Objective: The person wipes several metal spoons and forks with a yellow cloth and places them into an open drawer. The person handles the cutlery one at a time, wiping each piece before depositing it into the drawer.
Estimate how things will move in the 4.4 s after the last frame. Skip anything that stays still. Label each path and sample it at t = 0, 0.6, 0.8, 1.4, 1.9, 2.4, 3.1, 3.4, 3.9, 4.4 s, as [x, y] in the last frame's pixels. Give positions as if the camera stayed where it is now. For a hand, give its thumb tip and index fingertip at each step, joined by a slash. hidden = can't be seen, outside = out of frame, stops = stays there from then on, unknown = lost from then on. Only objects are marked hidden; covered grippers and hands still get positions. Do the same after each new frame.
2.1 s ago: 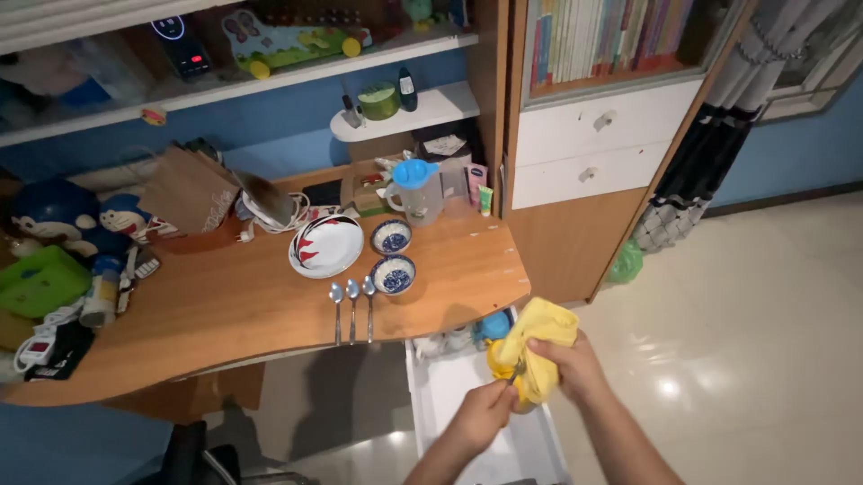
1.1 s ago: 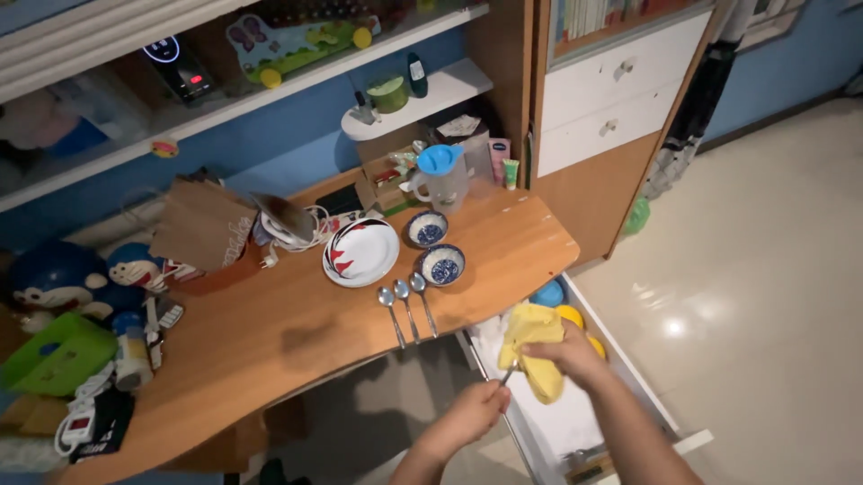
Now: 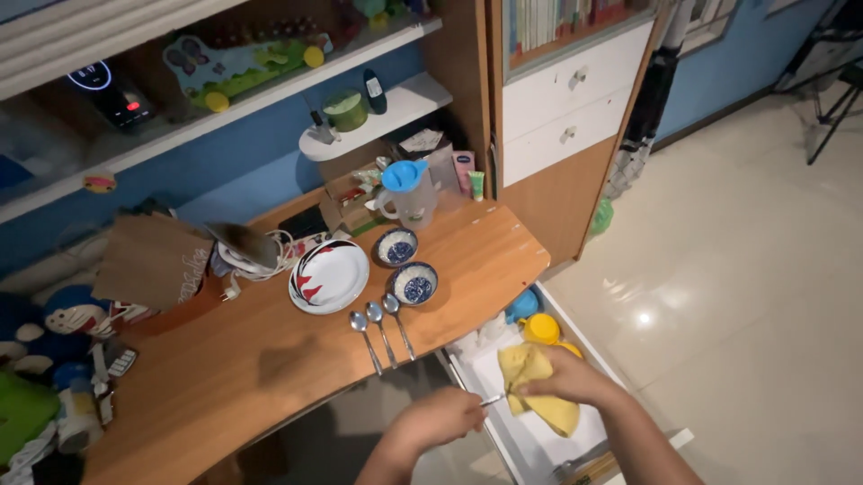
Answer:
yellow cloth: [535, 384] [546, 344] [571, 355] [593, 318] [598, 324] [597, 312] [590, 363] [544, 361] [521, 372] [553, 374]
metal spoon: [499, 397] hidden hidden hidden [580, 352] [584, 348] [568, 392] hidden hidden hidden
left hand: [487, 414]/[474, 427] [549, 398]/[555, 410] [558, 386]/[560, 412] [584, 360]/[595, 381] [575, 369]/[578, 389] [587, 361]/[583, 380] [565, 411]/[566, 433] [539, 415]/[545, 427] [508, 429]/[518, 442] [537, 425]/[540, 451]
right hand: [520, 392]/[516, 367] [543, 346]/[530, 324] [566, 361]/[552, 342] [594, 306]/[586, 299] [588, 325]/[578, 316] [591, 310]/[585, 305] [577, 376]/[570, 344] [532, 356]/[541, 339] [510, 366]/[523, 353] [551, 367]/[550, 352]

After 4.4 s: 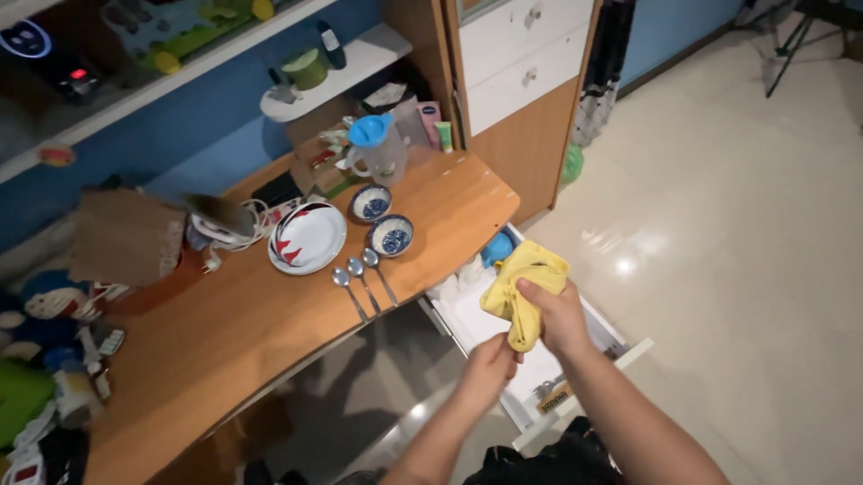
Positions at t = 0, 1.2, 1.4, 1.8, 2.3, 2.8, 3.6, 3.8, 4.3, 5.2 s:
yellow cloth: [523, 290] [576, 253] [574, 261] [578, 246] [584, 252] [573, 238] [557, 276] [575, 264] [536, 301] [518, 340]
metal spoon: hidden [559, 299] [550, 287] [589, 223] [584, 221] [583, 204] [559, 239] [561, 295] [526, 342] [485, 353]
left hand: [513, 339]/[517, 360] [559, 310]/[557, 330] [541, 302]/[526, 323] [574, 300]/[574, 309] [579, 287]/[582, 310] [573, 276]/[579, 286] [561, 307]/[568, 322] [564, 325]/[569, 349] [525, 357]/[539, 354] [464, 367]/[470, 377]
right hand: [521, 282]/[519, 270] [576, 240]/[570, 239] [569, 260]/[562, 254] [579, 238]/[572, 235] [578, 249]/[571, 242] [573, 236]/[569, 227] [547, 274]/[551, 261] [559, 258]/[567, 243] [523, 287]/[532, 280] [511, 345]/[494, 324]

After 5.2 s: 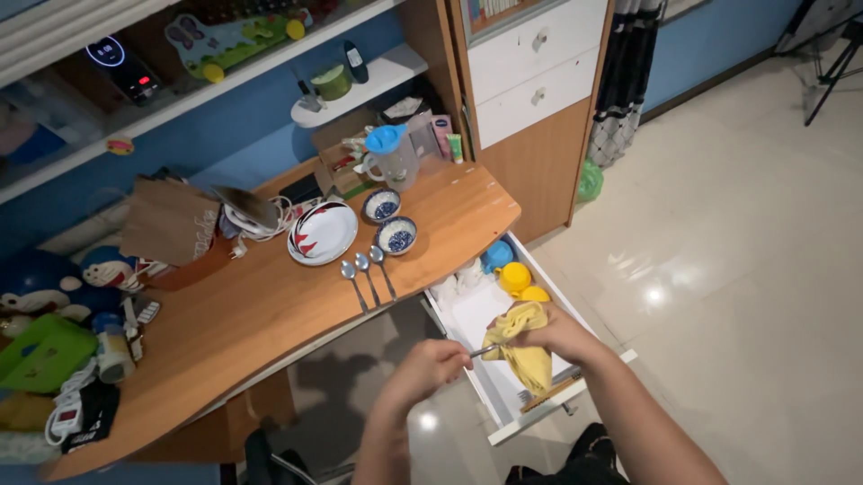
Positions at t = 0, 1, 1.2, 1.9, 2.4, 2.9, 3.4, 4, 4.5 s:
yellow cloth: [520, 341] [509, 336] [517, 325] [537, 269] [565, 269] [585, 251] [586, 343] [517, 359] [490, 347]
metal spoon: [487, 350] [462, 289] [457, 288] [513, 297] [554, 304] [578, 295] [531, 320] [476, 349] [460, 320]
left hand: [465, 361]/[470, 372] [480, 299]/[491, 289] [472, 291]/[489, 300] [546, 313]/[554, 325] [556, 311]/[567, 327] [579, 307]/[589, 318] [542, 355]/[544, 369] [469, 288]/[476, 286] [400, 298]/[418, 288]
right hand: [513, 345]/[499, 324] [490, 331]/[496, 313] [500, 322]/[505, 305] [523, 264]/[529, 260] [553, 277]/[550, 264] [573, 242]/[578, 235] [573, 361]/[567, 347] [501, 371]/[494, 357] [471, 343]/[475, 330]

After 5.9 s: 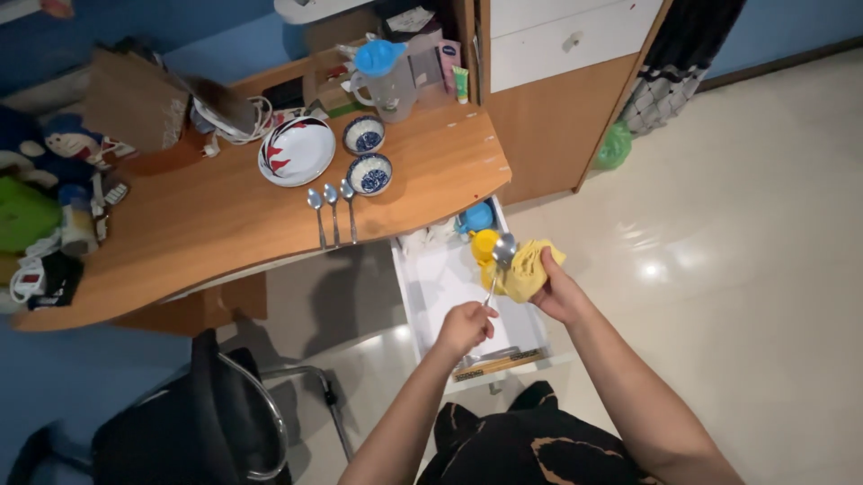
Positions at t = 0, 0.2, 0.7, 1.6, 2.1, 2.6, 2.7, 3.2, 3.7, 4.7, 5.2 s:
yellow cloth: [527, 269] [523, 265] [524, 275] [522, 248] [519, 271] [534, 256] [535, 261] [539, 242] [494, 241] [531, 302] [530, 310]
metal spoon: [498, 271] [528, 308] [524, 300] [525, 284] [514, 300] [530, 282] [530, 279] [525, 269] [407, 255] [270, 238] [293, 226]
left hand: [484, 310]/[495, 316] [523, 328]/[530, 328] [509, 307]/[517, 319] [503, 296]/[514, 306] [491, 311]/[498, 325] [509, 295]/[516, 311] [503, 297]/[509, 313] [514, 288]/[520, 296] [473, 283]/[485, 285] [295, 268]/[296, 271] [321, 248]/[318, 251]
right hand: [543, 242]/[518, 255] [523, 254]/[519, 254] [510, 283]/[509, 261] [505, 250]/[512, 234] [508, 284]/[501, 259] [522, 271]/[520, 244] [522, 279]/[513, 250] [520, 256]/[527, 233] [479, 238]/[499, 226] [519, 300]/[535, 284] [517, 307]/[539, 298]

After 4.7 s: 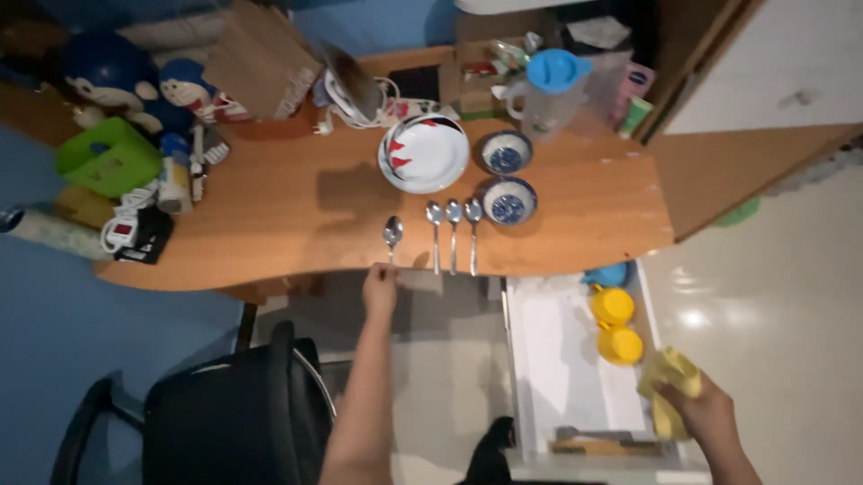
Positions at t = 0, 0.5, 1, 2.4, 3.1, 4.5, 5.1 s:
yellow cloth: [669, 388] [667, 397] [659, 409] [788, 425] [846, 429] [635, 296] [594, 303]
metal spoon: [392, 245] [416, 238] [415, 247] [371, 237] stops
metal fork: [593, 434] [593, 434] [593, 434] [593, 434] [593, 434] [593, 434] [510, 460]
left hand: [393, 270]/[394, 273] [420, 253]/[416, 255] [417, 262]/[413, 264] [542, 363]/[546, 361] [551, 425]/[554, 416] [534, 445]/[534, 446] [534, 445]/[517, 459]
right hand: [657, 384]/[674, 366] [653, 391]/[676, 383] [645, 406]/[665, 392] [777, 419]/[786, 409] [836, 426]/[844, 414] [623, 300]/[623, 284] [590, 309]/[577, 294]

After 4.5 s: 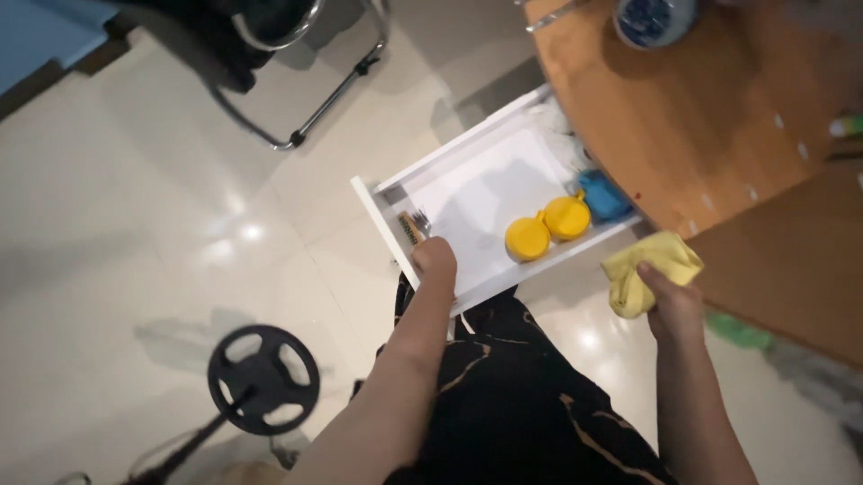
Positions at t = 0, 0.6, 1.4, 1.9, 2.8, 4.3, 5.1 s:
yellow cloth: [647, 269] [617, 230] [534, 201] [506, 187] [425, 157] [518, 147] [554, 136]
metal fork: [423, 225] [418, 230] [434, 217] hidden hidden hidden [504, 184]
left hand: [438, 251]/[437, 253] [438, 253]/[418, 246] [440, 226]/[446, 225] [507, 231]/[504, 235] [394, 190]/[394, 222] [477, 219]/[480, 233] [496, 195]/[493, 216]
right hand: [636, 258]/[655, 253] [608, 228]/[617, 210] [548, 190]/[528, 173] [476, 196]/[483, 151] [414, 159]/[425, 121] [511, 128]/[543, 104] [527, 128]/[551, 105]

